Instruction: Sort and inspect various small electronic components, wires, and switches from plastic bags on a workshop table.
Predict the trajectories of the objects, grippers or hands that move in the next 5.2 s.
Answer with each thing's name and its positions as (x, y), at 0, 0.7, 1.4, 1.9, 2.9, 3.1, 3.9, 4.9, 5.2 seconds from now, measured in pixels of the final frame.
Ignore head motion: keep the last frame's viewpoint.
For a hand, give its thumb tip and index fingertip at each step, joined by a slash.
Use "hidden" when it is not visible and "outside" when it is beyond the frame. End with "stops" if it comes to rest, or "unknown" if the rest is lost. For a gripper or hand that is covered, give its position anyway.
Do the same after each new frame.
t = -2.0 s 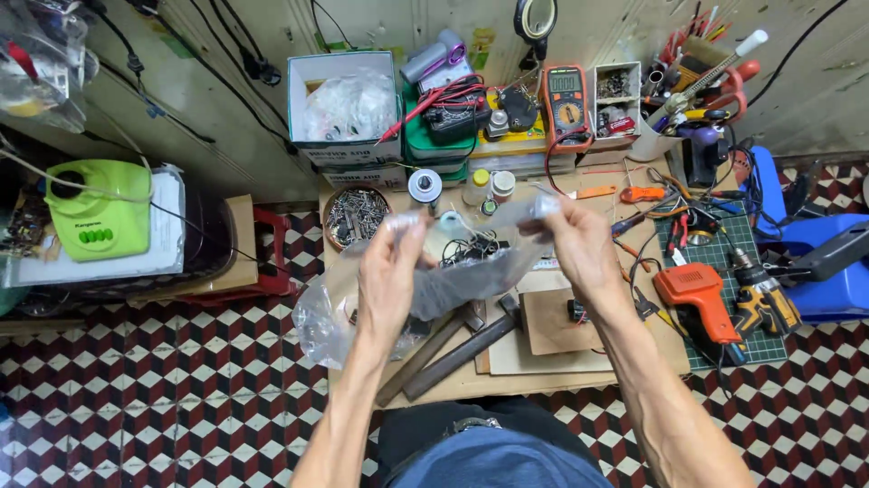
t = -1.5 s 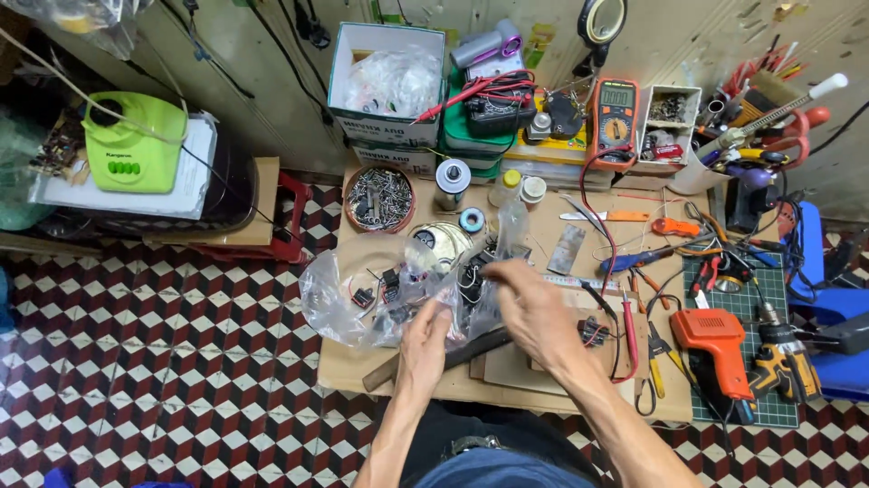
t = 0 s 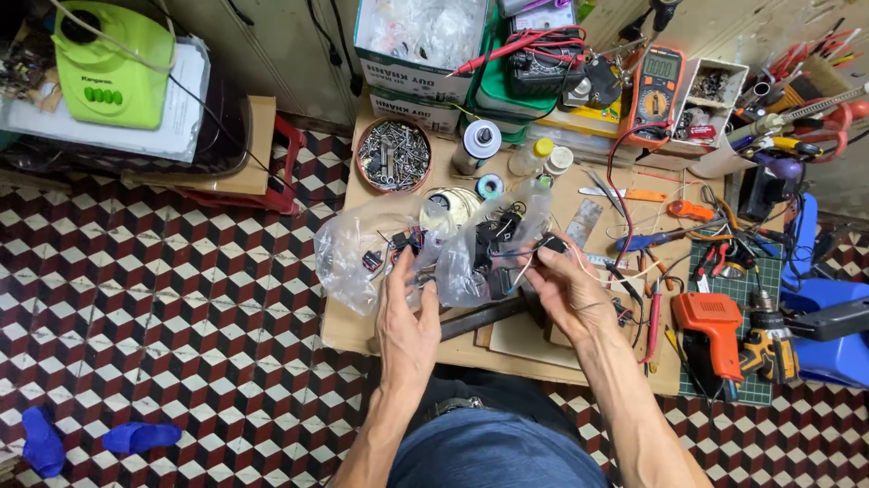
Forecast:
clear plastic bag full of black capacitors: (486, 255) (441, 287) (441, 287) (441, 287) (441, 287) (441, 287) (441, 287) (467, 247) (478, 238)
black capacitor with white wires: (553, 245) (517, 232) (521, 226) (499, 231) (500, 224) (495, 226) (428, 228) hidden hidden
black capacitor with red wires: hidden (451, 287) (366, 285) (350, 296) (385, 290) (392, 274) hidden hidden hidden
dark gray box capacitor with leads: (500, 282) (487, 286) (487, 290) (466, 292) (466, 292) (466, 292) (367, 311) hidden hidden
left hand: (433, 286)/(407, 249) (432, 278)/(457, 265) (342, 285)/(372, 270) (357, 305)/(326, 276) (401, 301)/(357, 261) (400, 287)/(381, 253) (348, 309)/(374, 298) (414, 247)/(411, 254) (445, 247)/(446, 248)
right hand: (544, 254)/(545, 234) (514, 239)/(509, 230) (522, 228)/(509, 218) (502, 235)/(487, 223) (501, 226)/(487, 216) (497, 227)/(484, 216) (430, 221)/(420, 227) (495, 249)/(485, 240) (497, 249)/(495, 239)

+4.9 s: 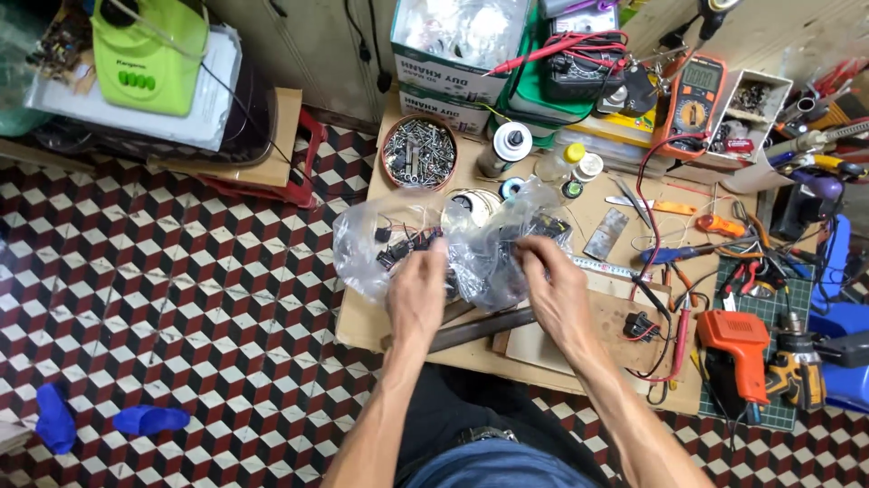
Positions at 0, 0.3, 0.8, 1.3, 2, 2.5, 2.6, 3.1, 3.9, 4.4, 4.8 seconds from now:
clear plastic bag full of black capacitors: (502, 255) (511, 244) (520, 246) (551, 244) (570, 237) (591, 231) (628, 222) (610, 225) (595, 232) (594, 234) (583, 236)
left hand: (442, 248)/(436, 254) (472, 251)/(472, 251) (482, 281)/(482, 256) (512, 289)/(509, 251) (552, 275)/(547, 231) (550, 266)/(541, 222) (549, 265)/(542, 220) (526, 275)/(516, 237) (505, 283)/(489, 244) (501, 279)/(490, 247) (480, 297)/(467, 264)
right hand: (524, 258)/(513, 247) (522, 257)/(520, 247) (523, 286)/(532, 288) (569, 252)/(562, 234) (570, 237)/(575, 229) (586, 224)/(565, 224) (588, 222)/(568, 223) (552, 226)/(545, 228) (544, 236)/(549, 238) (533, 247)/(534, 234) (519, 266)/(508, 250)

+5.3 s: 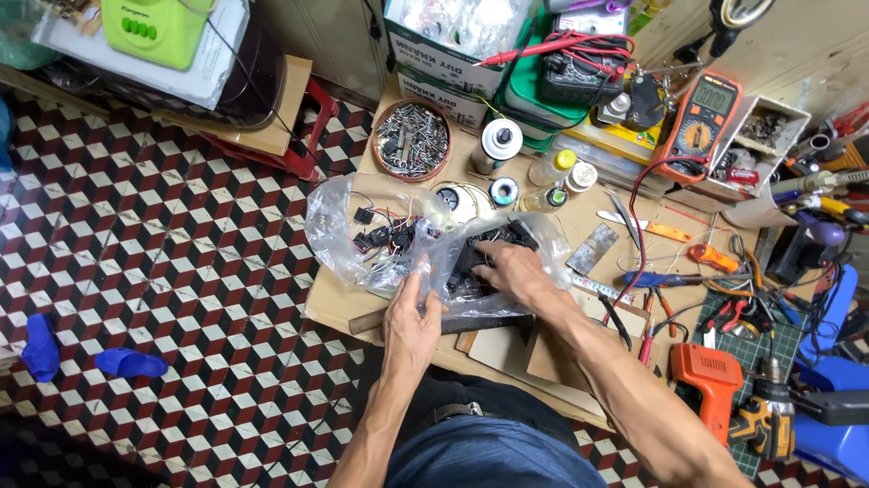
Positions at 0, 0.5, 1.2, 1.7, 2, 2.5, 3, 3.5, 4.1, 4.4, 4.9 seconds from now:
clear plastic bag full of black capacitors: (486, 264) (462, 278) (472, 271) (482, 271) (485, 266) (495, 271) (484, 273) (494, 270) (492, 274) (481, 270) (481, 270)
black box capacitor with short leads: (468, 259) (475, 240) (369, 221) (369, 221) (369, 221) (369, 221) (369, 221) (369, 221) hidden hidden hidden
black capacitor with metal tab: hidden hidden hidden hidden hidden hidden hidden (518, 256) (550, 274) (543, 282) (547, 271)
left hand: (433, 293)/(423, 261) (439, 318)/(440, 299) (437, 330)/(440, 304) (423, 306)/(419, 264) (438, 301)/(428, 257) (450, 301)/(437, 256) (446, 300)/(431, 256) (449, 297)/(435, 252) (447, 298)/(431, 273) (530, 323)/(506, 253) (544, 316)/(560, 302)
right hand: (480, 273)/(480, 246) (486, 249)/(485, 264) (391, 182)/(398, 179) (506, 310)/(512, 306) (523, 275)/(538, 256) (517, 258)/(523, 254) (500, 258)/(513, 250) (534, 264)/(527, 243) (566, 286)/(563, 257) (563, 295)/(558, 263) (558, 291)/(565, 272)

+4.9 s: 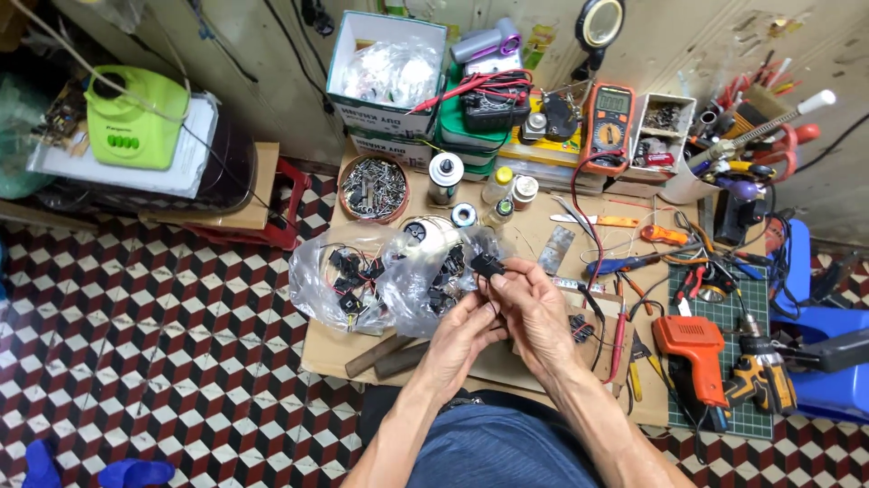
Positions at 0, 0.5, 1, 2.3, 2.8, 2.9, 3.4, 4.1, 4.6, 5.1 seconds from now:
black capacitor with metal tab: (487, 266) (527, 290) (537, 317) (520, 341) (502, 331) (504, 325) (537, 254) (522, 252) stops
small gray-black capacitor with thin black wires: hidden (465, 350) (467, 334) (474, 335) (493, 332) (494, 326) (531, 266) (541, 251) stops
left hand: (492, 304)/(506, 291) (452, 337)/(468, 332) (442, 334)/(464, 313) (469, 345)/(472, 317) (496, 339)/(501, 322) (504, 338)/(506, 316) (472, 296)/(450, 254) (396, 275)/(407, 267) (404, 298)/(400, 268) (400, 298)/(392, 269)
right hand: (499, 280)/(504, 263) (549, 298)/(545, 284) (557, 331)/(555, 313) (536, 350)/(534, 336) (519, 344)/(518, 328) (520, 340)/(524, 318) (533, 250)/(533, 246) (484, 275)/(486, 262) (452, 274)/(441, 251) (448, 276)/(437, 259)

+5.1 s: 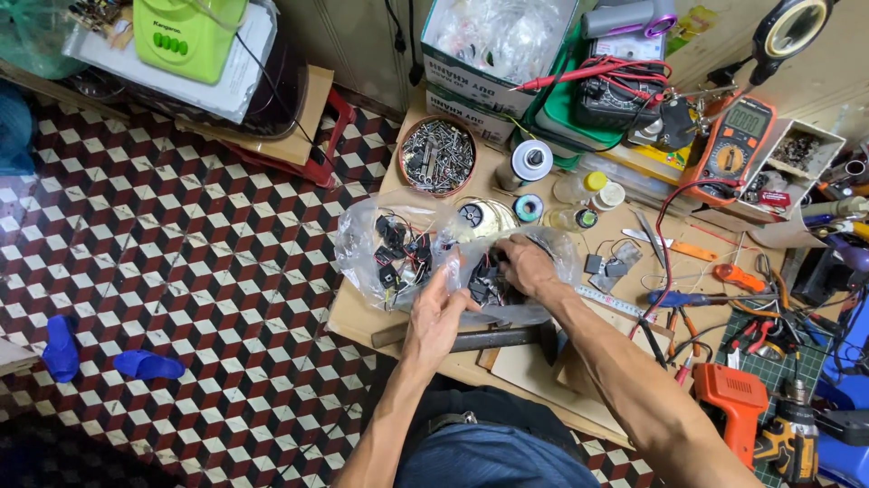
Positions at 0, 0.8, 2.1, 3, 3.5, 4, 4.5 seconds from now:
clear plastic bag full of black capacitors: (502, 274) (512, 281) (504, 287) (508, 286) (507, 289) (497, 292) (488, 289)
black capacitor with looped wires: hidden hidden hidden hidden (490, 271) (467, 277) (404, 254)
left hand: (463, 293)/(459, 258) (465, 299)/(461, 258) (463, 313)/(458, 270) (447, 333)/(442, 300) (453, 327)/(446, 301) (447, 335)/(441, 311) (438, 331)/(434, 306)
right hand: (504, 269)/(497, 247) (523, 251)/(516, 253) (539, 241)/(524, 257) (504, 300)/(493, 278) (484, 315)/(485, 288) (482, 281)/(469, 265) (410, 229)/(417, 249)

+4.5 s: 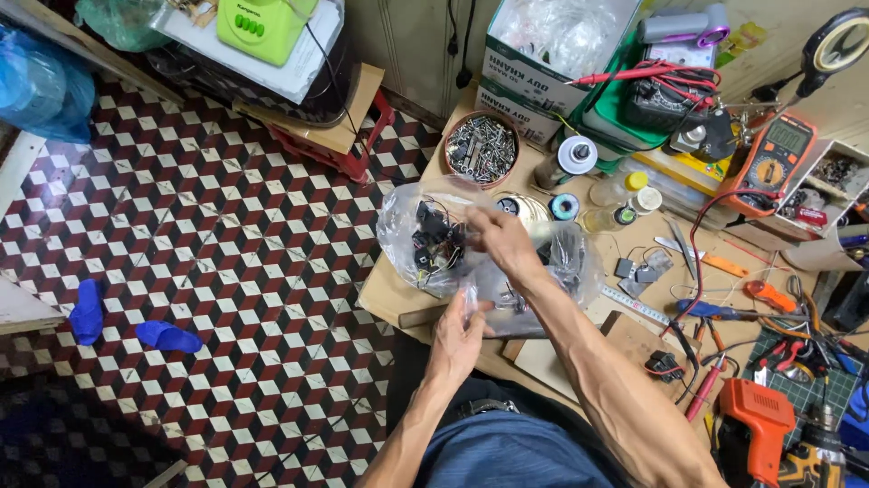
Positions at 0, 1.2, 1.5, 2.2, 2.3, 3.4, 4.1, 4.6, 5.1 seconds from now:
clear plastic bag full of black capacitors: (532, 278) (522, 262) (522, 266) (552, 273) (562, 272) (552, 286) (533, 288) (535, 287) (525, 282)
black rectangular capacitor: hidden (526, 269) (537, 285) (553, 290) (525, 285) hidden hidden hidden hidden
large black capacitor with dark leads: hidden hidden hidden hidden hidden (555, 294) (555, 296) (546, 297) (551, 314)
left hand: (479, 314)/(476, 292) (459, 275)/(471, 231) (455, 285)/(469, 241) (473, 298)/(487, 259) (485, 300)/(504, 260) (481, 313)/(491, 270) (464, 315)/(472, 278) (465, 317)/(475, 280) (463, 304)/(459, 284)
right hand: (464, 213)/(467, 235) (511, 285)/(523, 271) (543, 295)/(548, 287) (570, 299)/(553, 279) (544, 293)/(538, 282) (540, 295)/(564, 294) (565, 317)/(554, 294) (537, 316)/(563, 292) (536, 329)/(563, 321)

